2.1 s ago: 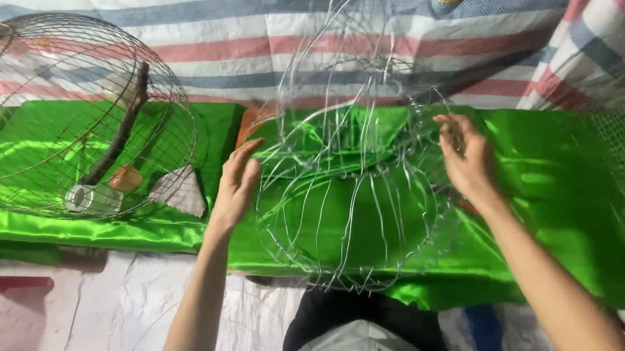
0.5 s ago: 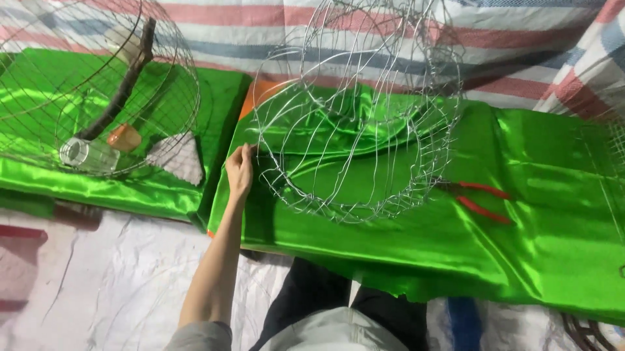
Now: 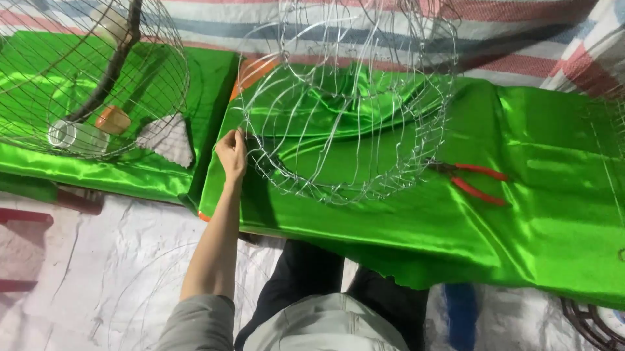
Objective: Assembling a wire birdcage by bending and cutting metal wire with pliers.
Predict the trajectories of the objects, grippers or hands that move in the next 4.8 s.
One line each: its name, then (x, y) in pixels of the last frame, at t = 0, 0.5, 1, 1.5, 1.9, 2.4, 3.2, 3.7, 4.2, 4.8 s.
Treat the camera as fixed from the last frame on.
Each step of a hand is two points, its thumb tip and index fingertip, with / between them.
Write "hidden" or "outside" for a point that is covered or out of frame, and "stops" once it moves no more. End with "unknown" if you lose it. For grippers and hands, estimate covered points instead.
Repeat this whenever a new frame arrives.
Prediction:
unfinished silver wire birdcage frame: (349, 90) (348, 87) (346, 87) (353, 100) (347, 96) (356, 87) (353, 88) (348, 89) (349, 89) (335, 72)
left hand: (240, 129)/(249, 138) (239, 128)/(250, 135) (229, 124)/(228, 110) (315, 98)/(302, 32) (280, 59)/(282, 33) (229, 113)/(237, 108) (242, 128)/(253, 119) (231, 134)/(240, 118) (248, 138)/(244, 119) (236, 113)/(229, 83)

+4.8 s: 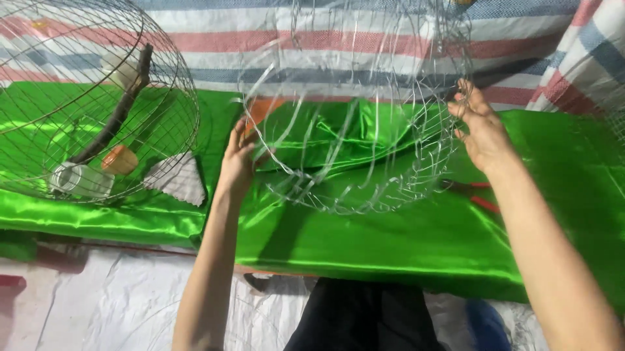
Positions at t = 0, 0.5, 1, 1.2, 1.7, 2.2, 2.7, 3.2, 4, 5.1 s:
left hand: (253, 146)/(245, 117) (256, 149)/(249, 125) (252, 141)/(249, 123) (250, 138)/(247, 123) (250, 141)/(246, 123) (248, 144)/(240, 124) (255, 119)/(242, 97) (257, 121)/(245, 93) (256, 122)/(243, 94) (248, 116)/(239, 93)
right hand: (449, 107)/(459, 80) (437, 123)/(446, 96) (463, 120)/(453, 118) (459, 122)/(449, 122) (461, 130)/(446, 129) (465, 138)/(449, 136) (438, 134)/(450, 110) (435, 160)/(452, 136) (438, 153)/(422, 152) (405, 200)/(391, 193)

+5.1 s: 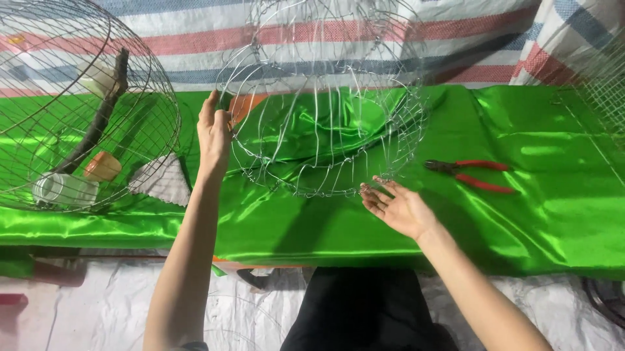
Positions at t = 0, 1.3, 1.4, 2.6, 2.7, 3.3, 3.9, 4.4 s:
right hand: (391, 185)/(377, 179) (402, 187)/(395, 181) (410, 183)/(401, 175) (407, 181)/(397, 176) (407, 183)/(397, 177) (416, 174)/(397, 181) (413, 173)/(403, 188) (413, 175)/(404, 181)

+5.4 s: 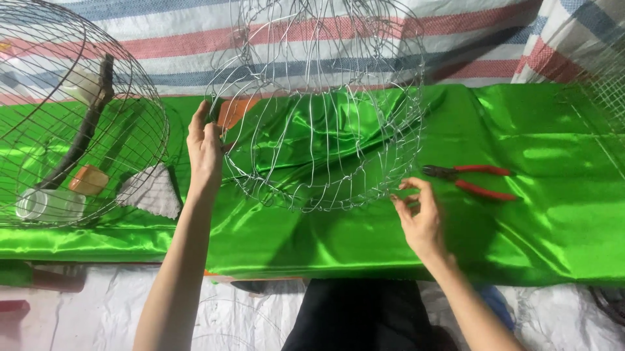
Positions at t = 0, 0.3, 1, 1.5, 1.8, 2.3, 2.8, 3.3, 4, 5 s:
left hand: (216, 125)/(205, 101) (216, 127)/(205, 103) (214, 126)/(204, 102) (214, 125)/(204, 101) (213, 123)/(203, 98) (204, 119)/(197, 96) (208, 124)/(202, 100) (212, 121)/(201, 98) (210, 125)/(201, 106) (214, 122)/(205, 98)
right hand: (397, 201)/(407, 183) (391, 203)/(396, 186) (393, 197)/(395, 187) (392, 196)/(393, 180) (390, 194)/(399, 177) (390, 189)/(409, 161) (384, 190)/(396, 174) (384, 191)/(388, 169) (388, 192)/(385, 177) (388, 194)/(383, 178)

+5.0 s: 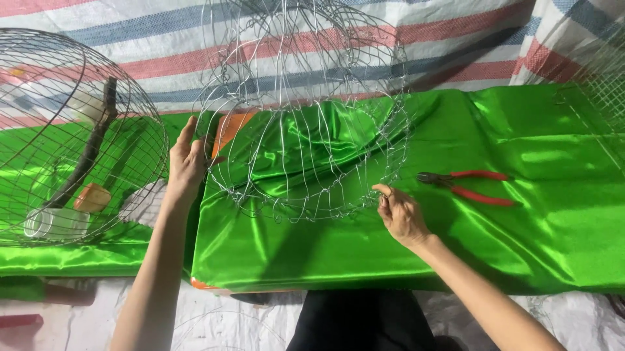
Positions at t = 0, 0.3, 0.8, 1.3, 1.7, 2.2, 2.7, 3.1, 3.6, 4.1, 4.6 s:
unfinished silver wire birdcage frame: (305, 107) (304, 106) (301, 112) (289, 121) (286, 122) (301, 118) (301, 104) (306, 99) (298, 118) (313, 112) (316, 111)
left hand: (202, 139)/(194, 117) (203, 140)/(193, 121) (197, 139)/(184, 124) (200, 145)/(184, 126) (190, 144)/(171, 126) (217, 113)/(205, 85) (185, 84)/(186, 66) (202, 112)/(198, 102) (207, 165)/(171, 139) (231, 192)/(223, 194) (229, 190)/(240, 186)
right hand: (381, 203)/(375, 187) (392, 207)/(397, 182) (423, 181)/(418, 177) (385, 122)/(412, 85) (395, 136)/(415, 101) (383, 125)/(395, 97) (408, 79)/(405, 52) (403, 70)/(400, 43) (431, 164)/(437, 150) (391, 194)/(378, 191) (388, 196)/(379, 183)

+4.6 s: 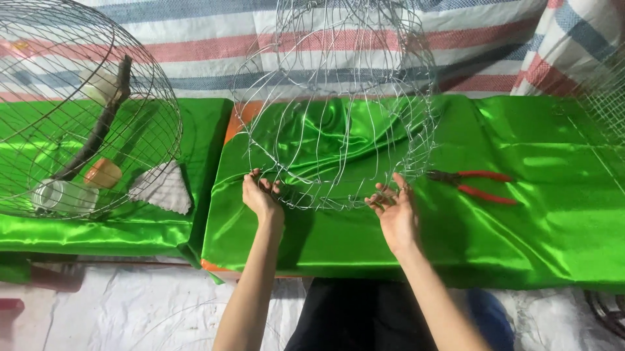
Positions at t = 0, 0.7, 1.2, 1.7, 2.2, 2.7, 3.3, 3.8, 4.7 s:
left hand: (245, 175)/(256, 172) (243, 181)/(257, 171) (245, 174)/(259, 169) (208, 143)/(207, 147) (235, 111)/(252, 109) (230, 112)/(250, 112) (296, 212)/(294, 217) (341, 236)/(335, 239) unknown
right hand: (404, 187)/(396, 175) (405, 186)/(395, 173) (415, 190)/(408, 181) (474, 115)/(468, 114) (449, 107)/(438, 103) (449, 132)/(434, 129) (450, 153)/(442, 151) (437, 165)/(428, 163) (445, 164)/(438, 159)

